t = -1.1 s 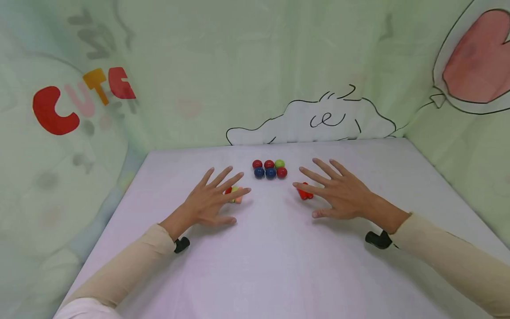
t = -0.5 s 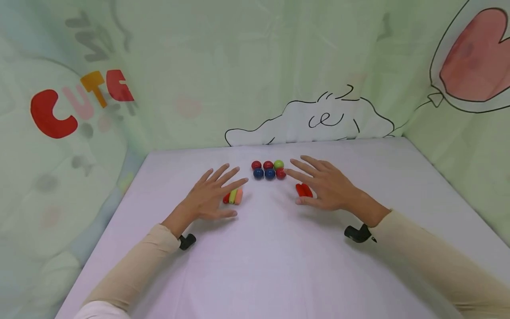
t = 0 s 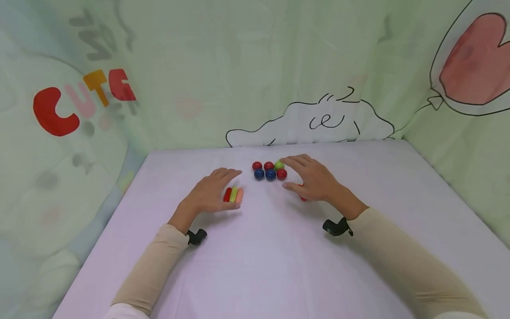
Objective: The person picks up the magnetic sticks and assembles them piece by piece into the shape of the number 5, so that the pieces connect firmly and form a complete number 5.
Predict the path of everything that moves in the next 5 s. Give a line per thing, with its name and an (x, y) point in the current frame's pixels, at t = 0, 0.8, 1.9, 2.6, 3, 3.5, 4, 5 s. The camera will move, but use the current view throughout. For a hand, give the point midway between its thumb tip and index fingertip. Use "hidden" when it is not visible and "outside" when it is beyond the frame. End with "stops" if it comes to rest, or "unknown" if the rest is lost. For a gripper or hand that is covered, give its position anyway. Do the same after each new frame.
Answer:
pink magnetic stick: (240, 196) (240, 196) (241, 196) (244, 182) (247, 174) (253, 172) (263, 179) (269, 188)
red magnetic ball: (281, 175) (281, 175) (282, 174) (282, 177) (281, 180) (281, 182) (282, 184) (284, 187)
left hand: (253, 189) (255, 193) (253, 197) (258, 184) (261, 174) (267, 170) (277, 180) (284, 189)
right hand: (293, 173) (292, 171) (291, 175) (289, 178) (288, 181) (290, 183) (291, 185) (291, 188)

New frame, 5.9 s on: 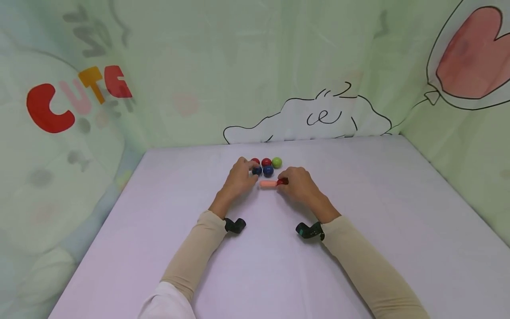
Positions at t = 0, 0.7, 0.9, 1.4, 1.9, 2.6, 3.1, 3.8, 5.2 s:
blue magnetic ball: (257, 171) (255, 171) (252, 174) (250, 182) (252, 185) stops
left hand: (270, 172) (268, 172) (267, 173) (265, 183) (266, 186) (269, 186) (269, 186) (269, 187) (259, 183)

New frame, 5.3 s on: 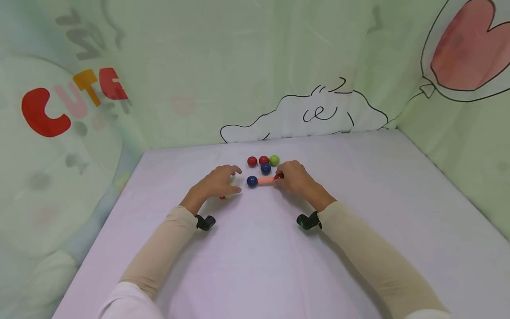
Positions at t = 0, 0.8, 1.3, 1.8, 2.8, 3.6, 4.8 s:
red magnetic stick: (222, 197) (223, 191) (222, 190) (238, 189) (251, 191) stops
left hand: (253, 181) (235, 193) (235, 192) (251, 191) (264, 191) (267, 187) (280, 167)

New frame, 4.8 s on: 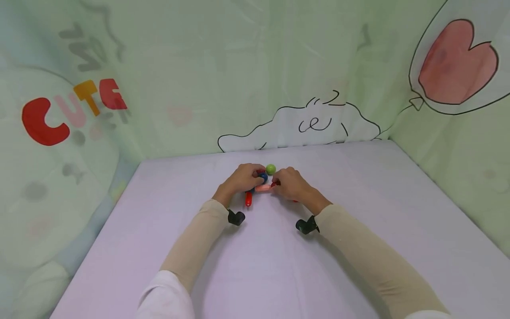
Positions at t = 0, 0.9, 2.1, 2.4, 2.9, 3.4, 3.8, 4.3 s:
blue magnetic ball: (263, 178) (259, 178) (244, 188) (246, 202) (246, 210) (250, 211) stops
left hand: (276, 176) (274, 178) (260, 191) (260, 203) (260, 211) (264, 208) (265, 210) (262, 204)

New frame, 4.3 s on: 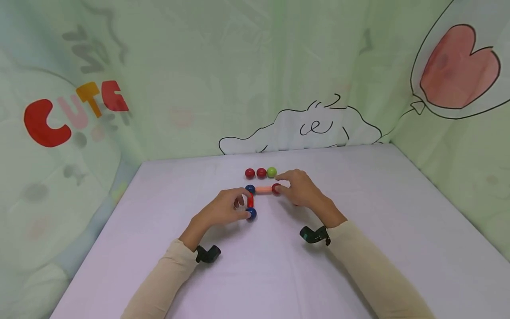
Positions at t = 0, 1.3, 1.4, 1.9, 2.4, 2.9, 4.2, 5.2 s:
red magnetic stick: hidden (291, 196) (292, 196) (279, 201) (267, 208) stops
right hand: (287, 184) (305, 198) (304, 198) (289, 203) (278, 209) (277, 210) (304, 190) (281, 171)

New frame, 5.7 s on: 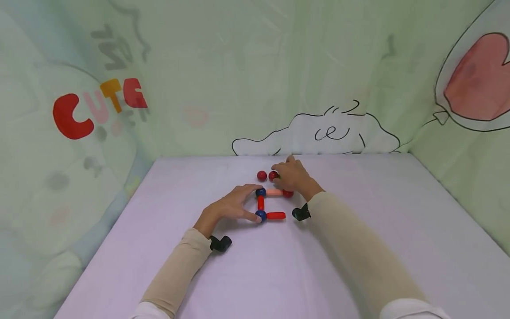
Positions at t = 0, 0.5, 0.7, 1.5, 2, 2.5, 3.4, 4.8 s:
red magnetic ball: (273, 175) (273, 177) (274, 176) (282, 181) (291, 196) (291, 213) stops
red magnetic stick: (317, 200) (317, 200) (317, 200) (317, 200) hidden hidden hidden (305, 220)
right hand: (285, 176) (284, 178) (285, 178) (292, 183) (300, 197) (302, 214) (320, 194) (314, 214)

